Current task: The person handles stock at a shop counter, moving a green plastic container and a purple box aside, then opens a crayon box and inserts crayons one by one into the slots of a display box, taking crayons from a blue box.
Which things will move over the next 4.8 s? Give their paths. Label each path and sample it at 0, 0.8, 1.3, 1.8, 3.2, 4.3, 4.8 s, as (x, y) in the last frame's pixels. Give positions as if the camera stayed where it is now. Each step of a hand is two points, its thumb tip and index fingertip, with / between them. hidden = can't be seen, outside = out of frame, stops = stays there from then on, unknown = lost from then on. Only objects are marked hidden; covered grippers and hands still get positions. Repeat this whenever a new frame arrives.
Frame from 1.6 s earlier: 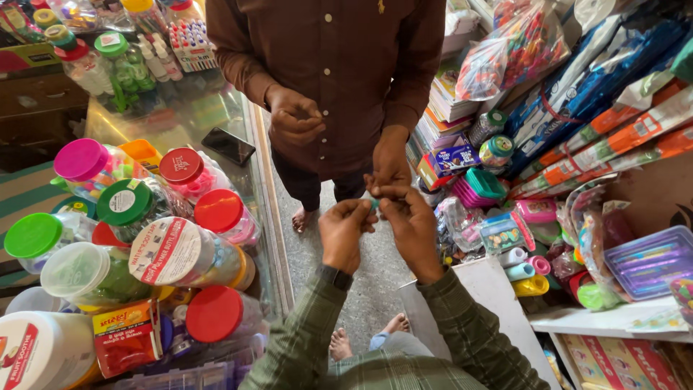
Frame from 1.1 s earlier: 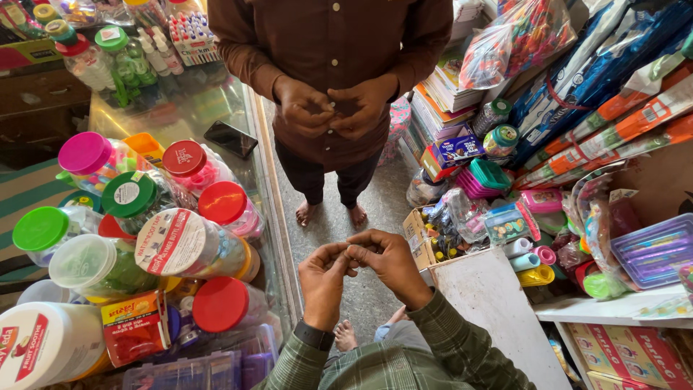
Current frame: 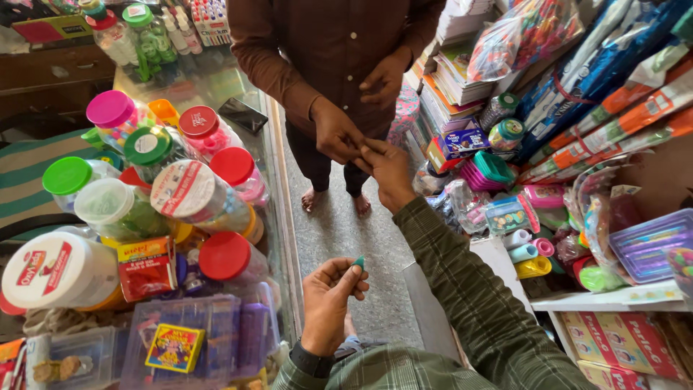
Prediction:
small teal fabric swatch: (360, 263) (564, 359) outside hidden outside outside outside
left hand: (358, 268)/(361, 265) (560, 365)/(558, 362) outside outside outside outside outside
right hand: (365, 147)/(360, 141) (619, 381)/(600, 357) outside outside outside outside outside

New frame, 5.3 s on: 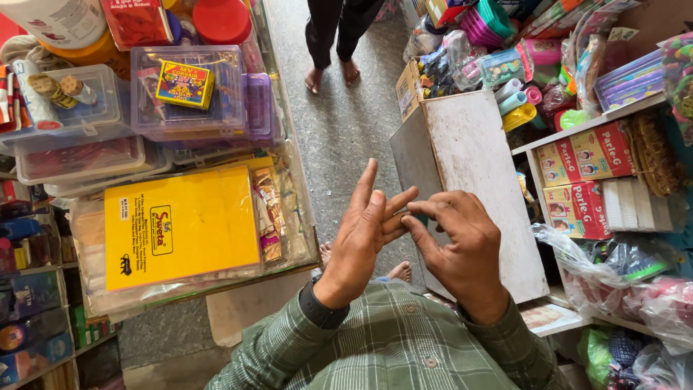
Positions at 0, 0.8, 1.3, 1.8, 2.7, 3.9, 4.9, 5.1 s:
small teal fabric swatch: (422, 219) (453, 226) (452, 233) (450, 240) (479, 218) (474, 227) (464, 248) (464, 245)
left hand: (373, 193)/(372, 163) (425, 231)/(427, 233) (431, 231)/(434, 240) (438, 222)/(446, 223) (443, 222)/(450, 226) (447, 224)/(455, 226) (457, 245)/(463, 247) (458, 253)/(464, 249)
right hand: (409, 219)/(414, 205) (435, 225)/(441, 221) (448, 227)/(448, 224) (468, 238)/(480, 205) (482, 228)/(508, 204) (477, 236)/(486, 215) (464, 253)/(472, 200) (465, 255)/(466, 195)

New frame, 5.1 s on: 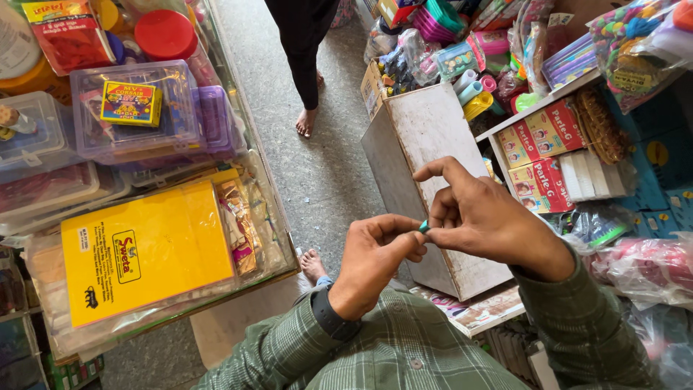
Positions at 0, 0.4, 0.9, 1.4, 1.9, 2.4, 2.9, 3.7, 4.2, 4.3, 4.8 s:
small teal fabric swatch: (423, 226) (431, 218) (524, 198) (573, 165) (561, 139) (533, 125) (508, 133) (505, 146) (410, 166) (399, 173) (413, 171)
left hand: (418, 235)/(425, 232) (430, 222)/(434, 224) (513, 192)/(515, 197) (563, 167)/(565, 169) (559, 147)/(558, 145) (532, 129)/(531, 134) (506, 135)/(506, 140) (499, 144)/(500, 151) (404, 165)/(408, 164) (398, 169)/(404, 168) (412, 162)/(421, 159)
right hand: (424, 235)/(419, 178) (441, 227)/(433, 192) (540, 181)/(534, 182) (596, 164)/(587, 161) (581, 140)/(578, 136) (552, 127)/(547, 125) (529, 136)/(518, 138) (548, 159)/(540, 153) outside/(690, 212) outside outside

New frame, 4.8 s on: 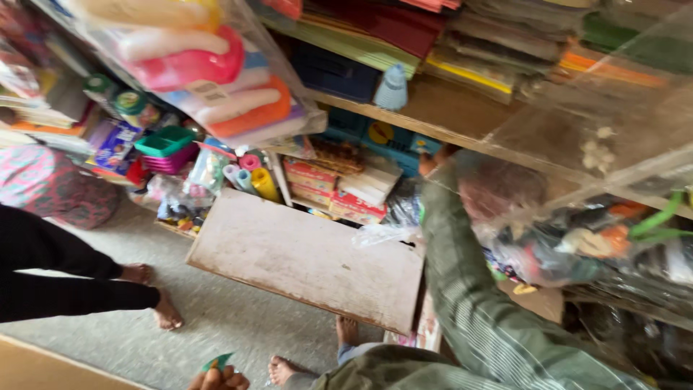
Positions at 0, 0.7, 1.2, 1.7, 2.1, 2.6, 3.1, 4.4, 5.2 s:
small teal fabric swatch: (218, 362) (244, 363) outside outside outside (255, 351) (256, 324) (248, 323) hidden
blue cardboard box of thread spools: (426, 146) (369, 214) (307, 276) (290, 277) stops
left hand: (209, 355)/(215, 342) (236, 367)/(244, 360) outside outside outside (252, 360)/(258, 351) (255, 336)/(259, 328) (241, 330)/(249, 328) (246, 298)/(248, 296)
right hand: (450, 128)/(444, 132) (397, 239)/(382, 234) (310, 281)/(310, 284) (288, 275)/(278, 267) (325, 263)/(318, 261) (333, 286)/(328, 286) (307, 285)/(302, 285) (308, 280)/(307, 279) (293, 272)/(281, 236)

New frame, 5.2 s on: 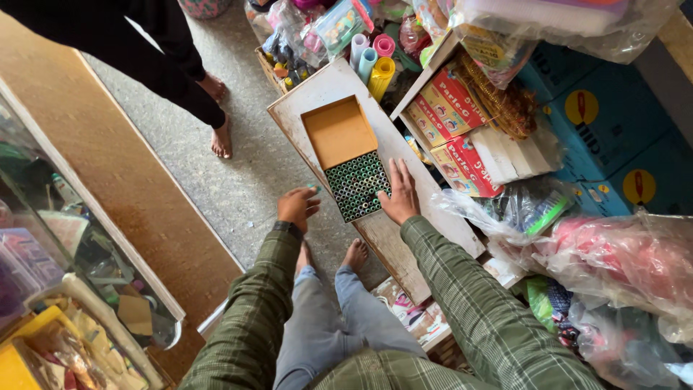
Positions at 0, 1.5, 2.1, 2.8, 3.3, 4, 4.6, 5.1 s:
small teal fabric swatch: hidden (332, 186) (334, 190) (332, 186) (334, 210) (330, 205) (346, 179) (332, 195)
left hand: (318, 182)/(319, 181) (335, 181)/(336, 180) (331, 188)/(335, 187) (327, 187)/(332, 186) (335, 207)/(336, 208) (335, 201)/(337, 201) (349, 175)/(347, 179) (330, 194)/(333, 195)
right hand: (374, 188)/(388, 146) (375, 187)/(375, 181) (360, 172)/(366, 169) (365, 177)/(366, 172) (370, 220)/(373, 204) (349, 236)/(371, 198) (361, 209)/(364, 195) (351, 175)/(355, 173)

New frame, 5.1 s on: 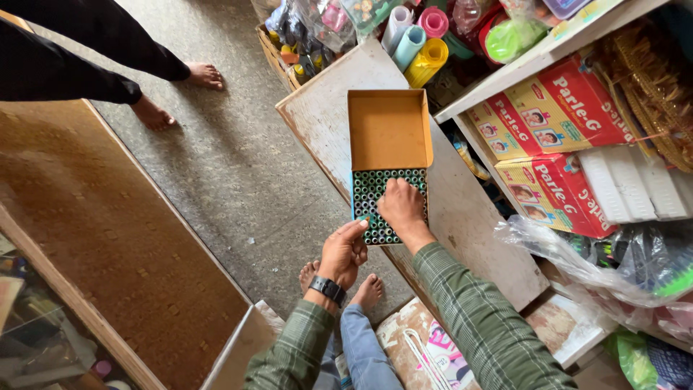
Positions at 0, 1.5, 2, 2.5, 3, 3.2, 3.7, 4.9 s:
small teal fabric swatch: (366, 221) (416, 247) (330, 308) (335, 278) (364, 237) (365, 234) (357, 244) (390, 202)
thread spool with pink tube: hidden (478, 223) (395, 194) (388, 193) hidden hidden hidden hidden
left hand: (364, 221)/(367, 221) (402, 256)/(407, 248) (324, 315)/(329, 308) (329, 286)/(335, 279) (369, 229)/(372, 228) (367, 226)/(367, 226) (356, 239)/(357, 240) (400, 190)/(399, 188)
right hand: (385, 191)/(390, 188) (498, 253)/(498, 234) (402, 194)/(399, 187) (387, 196)/(385, 193) (430, 205)/(429, 199) (434, 237)/(433, 232) (419, 229)/(422, 232) (414, 226)/(422, 229)

